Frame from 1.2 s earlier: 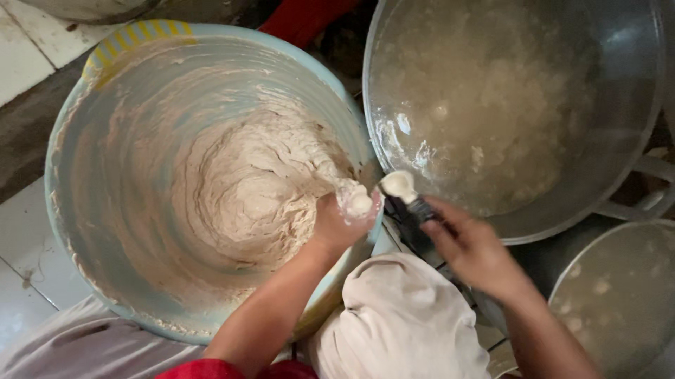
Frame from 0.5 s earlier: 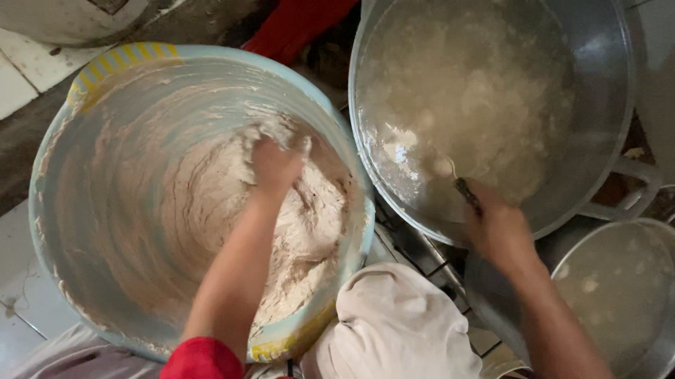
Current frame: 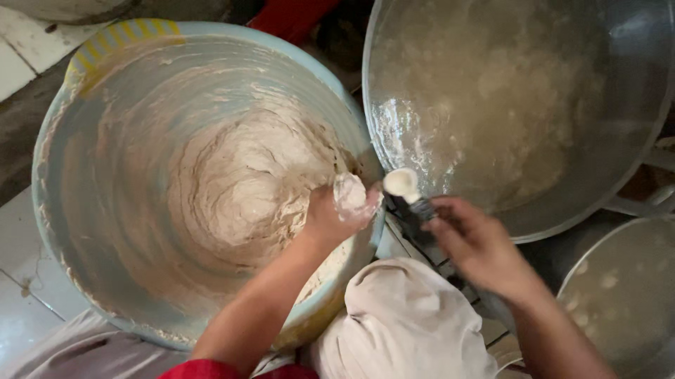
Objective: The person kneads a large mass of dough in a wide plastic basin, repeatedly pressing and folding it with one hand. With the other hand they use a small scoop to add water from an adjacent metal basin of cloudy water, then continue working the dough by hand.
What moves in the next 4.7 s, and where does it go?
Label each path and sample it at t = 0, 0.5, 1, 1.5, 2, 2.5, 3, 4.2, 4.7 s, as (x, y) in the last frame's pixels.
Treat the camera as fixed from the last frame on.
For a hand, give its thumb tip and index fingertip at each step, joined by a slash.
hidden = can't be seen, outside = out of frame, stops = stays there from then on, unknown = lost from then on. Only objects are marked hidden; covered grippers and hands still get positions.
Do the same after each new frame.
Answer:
small white scoop with black handle: (411, 195) (417, 188) (413, 191) (429, 179) (413, 193) (388, 172) (451, 93) (438, 114) (379, 188)
mass of beige dough: (258, 187) (257, 185) (256, 186) (255, 186) (255, 188) (271, 200) (279, 186) (263, 186) (256, 187)
left hand: (373, 191)/(357, 199) (363, 188)/(345, 181) (378, 188)/(365, 196) (363, 184)/(343, 180) (373, 191)/(362, 195) (298, 169)/(270, 162) (306, 195)/(295, 187) (356, 167)/(349, 176) (374, 179)/(364, 172)
right hand: (438, 225)/(432, 204) (436, 221)/(429, 193) (438, 223)/(434, 194) (443, 211)/(438, 183) (433, 222)/(430, 195) (409, 196)/(397, 180) (454, 119)/(459, 96) (449, 143)/(448, 114) (404, 218)/(394, 190)

